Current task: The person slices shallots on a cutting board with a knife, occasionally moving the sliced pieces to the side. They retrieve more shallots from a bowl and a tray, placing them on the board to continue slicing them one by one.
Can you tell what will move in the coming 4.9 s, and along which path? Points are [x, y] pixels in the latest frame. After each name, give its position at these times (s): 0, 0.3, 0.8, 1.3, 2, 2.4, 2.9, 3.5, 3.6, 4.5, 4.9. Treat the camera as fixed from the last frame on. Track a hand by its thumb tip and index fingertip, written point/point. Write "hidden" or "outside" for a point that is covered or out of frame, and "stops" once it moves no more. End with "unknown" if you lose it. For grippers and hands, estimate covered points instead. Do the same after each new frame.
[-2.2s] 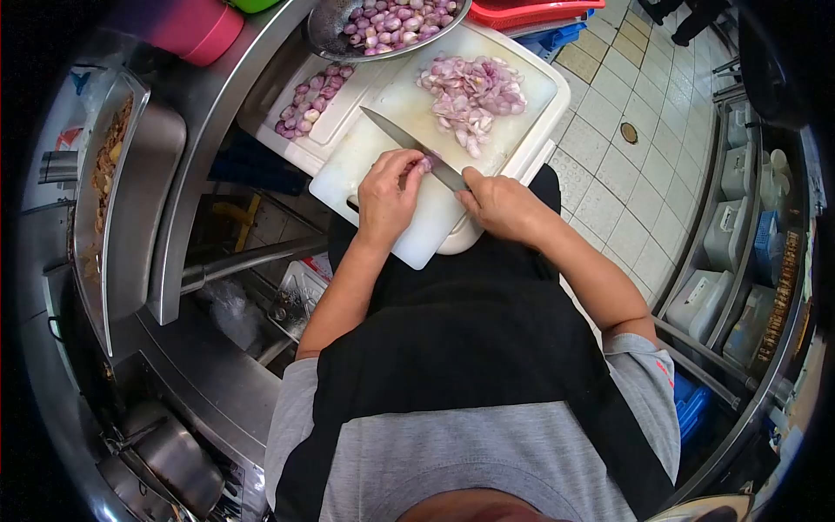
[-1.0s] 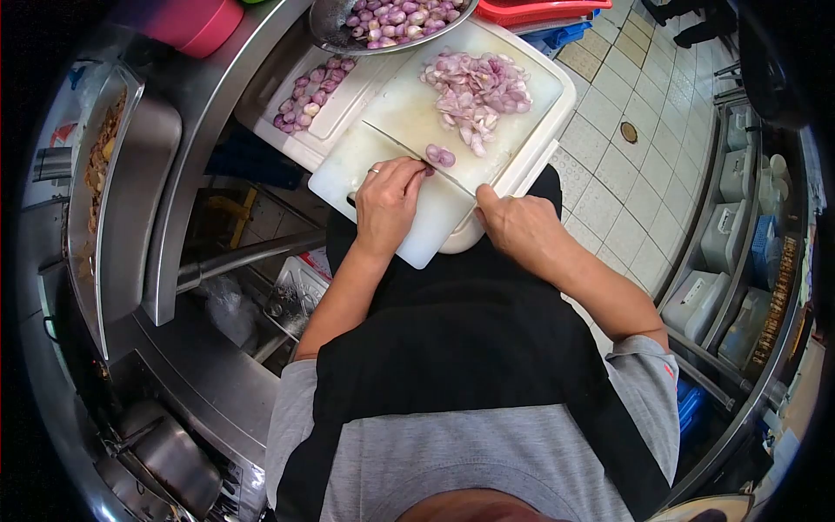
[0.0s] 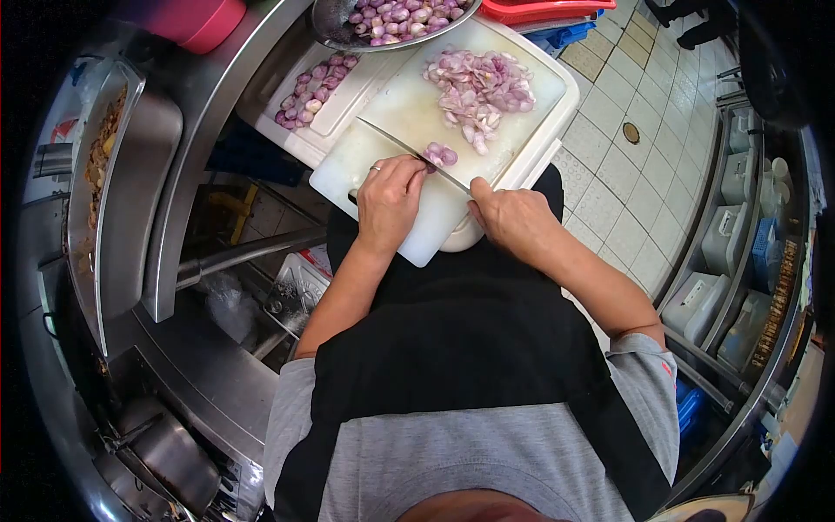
kitchen knife: [428, 162] [426, 159] [444, 165] [432, 161] [435, 167] [433, 167] [437, 135] [466, 129] [453, 149] [432, 160] [428, 160]
peeled purple shallot: hidden hidden hidden hidden hidden hidden hidden [400, 146] [420, 166] stops
left hand: [422, 173]/[420, 168] [419, 171]/[419, 166] [415, 167]/[414, 162] [418, 174]/[421, 166] [417, 175]/[420, 170] [419, 174]/[419, 170] [364, 144]/[364, 131] [398, 157]/[397, 138] [423, 175]/[423, 158] [419, 168]/[416, 158] [418, 168]/[415, 159]
right hand: [472, 207]/[489, 199] [461, 198]/[478, 188] [487, 211]/[504, 201] [469, 204]/[486, 195] [481, 215]/[500, 206] [472, 212]/[489, 201] [483, 190]/[500, 180] [506, 178]/[523, 173] [499, 195]/[517, 186] [473, 200]/[490, 191] [471, 203]/[487, 194]

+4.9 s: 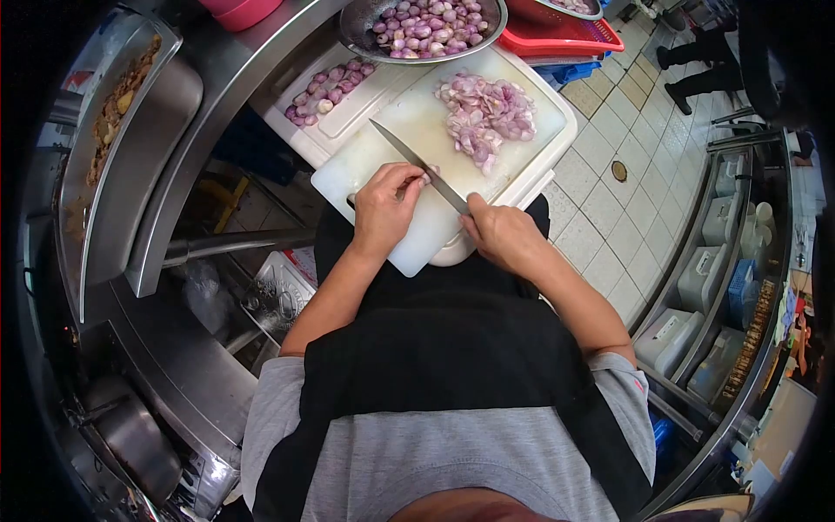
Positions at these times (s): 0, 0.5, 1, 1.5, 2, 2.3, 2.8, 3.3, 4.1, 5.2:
kitchen knife: [431, 175] [439, 182] [443, 184] [432, 174] [445, 182] [446, 184] [438, 178] [436, 176] [449, 190] [442, 188]
right hand: [466, 220]/[482, 214] [477, 232]/[495, 226] [482, 234]/[503, 227] [462, 212]/[479, 206] [477, 230]/[493, 222] [480, 231]/[497, 224] [471, 222]/[488, 215] [468, 220]/[484, 214] [486, 241]/[504, 235] [475, 235]/[492, 229]

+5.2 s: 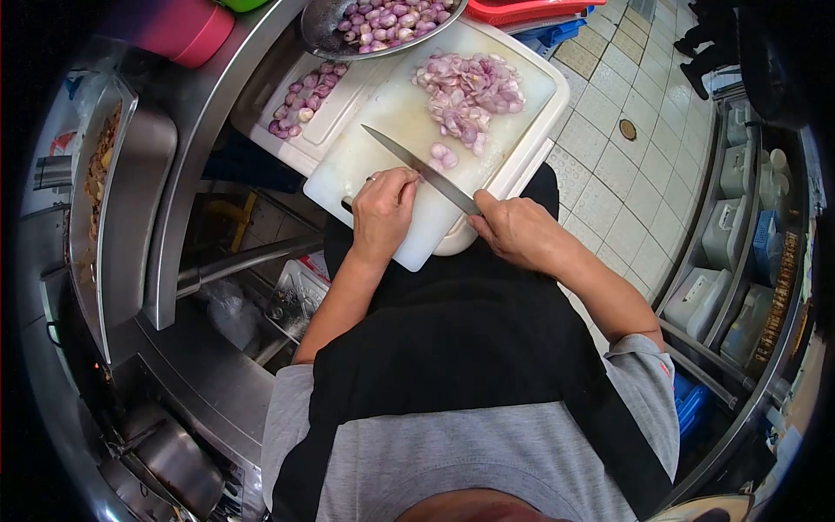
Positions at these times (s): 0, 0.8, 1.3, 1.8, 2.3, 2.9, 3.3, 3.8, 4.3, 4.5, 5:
kitchen knife: [431, 177] [428, 197] [469, 148] [462, 142] [464, 143] [458, 136] [427, 161] [427, 162] [425, 163] [427, 164] [418, 159]
peeled purple shallot: hidden hidden hidden hidden hidden [384, 159] [428, 175] stops
left hand: [412, 183]/[411, 179] [298, 138]/[296, 127] [294, 128]/[297, 120] [290, 129]/[287, 124] [289, 140]/[287, 138] [389, 165]/[383, 155] [422, 188]/[427, 180] [422, 185]/[427, 178] stops
right hand: [472, 221]/[490, 212] [483, 235]/[500, 223] [506, 189]/[512, 175] [496, 191]/[507, 178] [497, 192]/[509, 178] [489, 191]/[504, 177] [472, 208]/[484, 192] [474, 203]/[482, 191] [475, 206]/[481, 192] [473, 207]/[486, 194] [461, 204]/[478, 193]

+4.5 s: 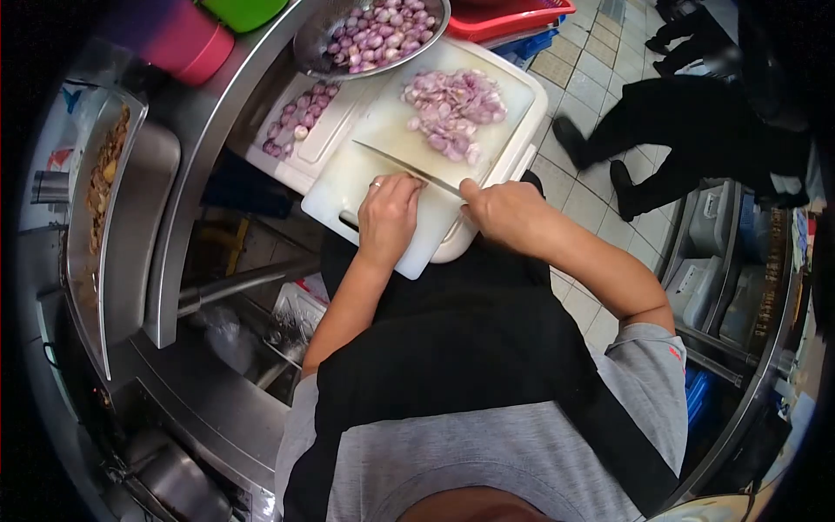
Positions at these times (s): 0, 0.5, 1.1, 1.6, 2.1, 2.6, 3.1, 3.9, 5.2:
pale peeled shallot: [300, 132] [300, 132] [300, 132] [300, 132] [300, 132] [300, 132] [297, 131] [404, 182] hidden
left hand: [415, 190]/[418, 184] [416, 189]/[416, 186] [412, 184]/[412, 178] [407, 188]/[412, 181] [408, 188]/[409, 182] [407, 187]/[408, 183] [299, 134]/[293, 127] [398, 192]/[398, 177] unknown
right hand: [466, 212]/[478, 199] [454, 210]/[469, 199] [461, 202]/[473, 190] [464, 212]/[479, 199] [458, 214]/[472, 202] [448, 209]/[462, 198] [470, 221]/[484, 210] stops

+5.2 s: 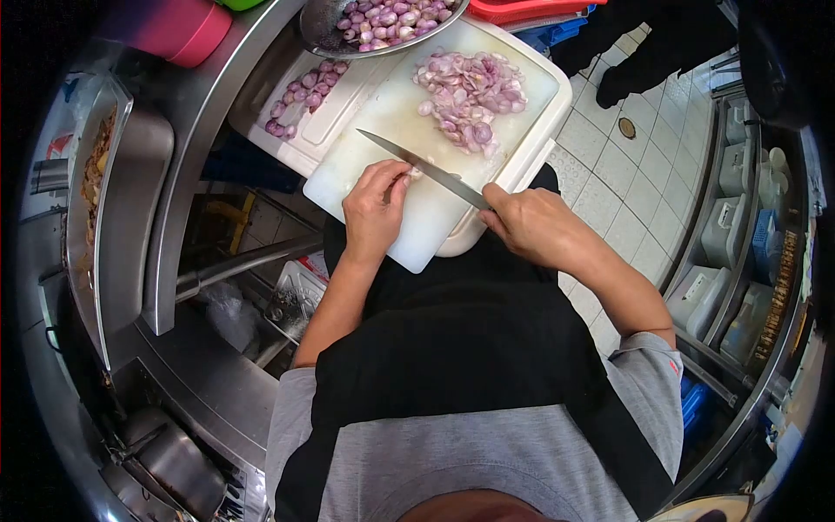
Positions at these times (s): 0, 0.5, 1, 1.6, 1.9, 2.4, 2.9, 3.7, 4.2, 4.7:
kitchen knife: [434, 174] [429, 171] [422, 161] [423, 172] [417, 171] [415, 172] [418, 173] [420, 157] [427, 170] [416, 165]
right hand: [482, 217]/[499, 206] [478, 214]/[496, 204] [461, 198]/[473, 194] [480, 214]/[494, 206] [474, 211]/[488, 203] [470, 215]/[486, 205] [481, 217]/[487, 211] [466, 192]/[478, 182] [474, 211]/[488, 200] [462, 206]/[476, 198]

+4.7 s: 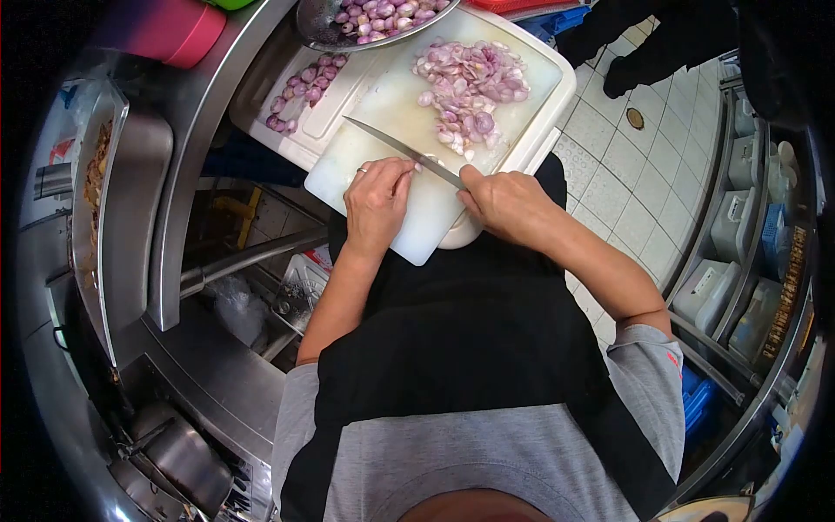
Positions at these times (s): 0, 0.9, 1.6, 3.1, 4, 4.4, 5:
kitchen knife: [416, 157] [412, 159] [427, 167] [451, 149] [445, 143] [456, 156] [443, 151]
left hand: [406, 174]/[409, 167] [408, 174]/[406, 169] [407, 173]/[407, 169] [292, 126]/[291, 116] [422, 158]/[423, 151] stops
right hand: [464, 198]/[478, 188] [460, 201]/[476, 190] [480, 216]/[497, 204] [497, 182]/[499, 167] [491, 190]/[498, 176] [507, 205]/[513, 192] [487, 198]/[497, 185]

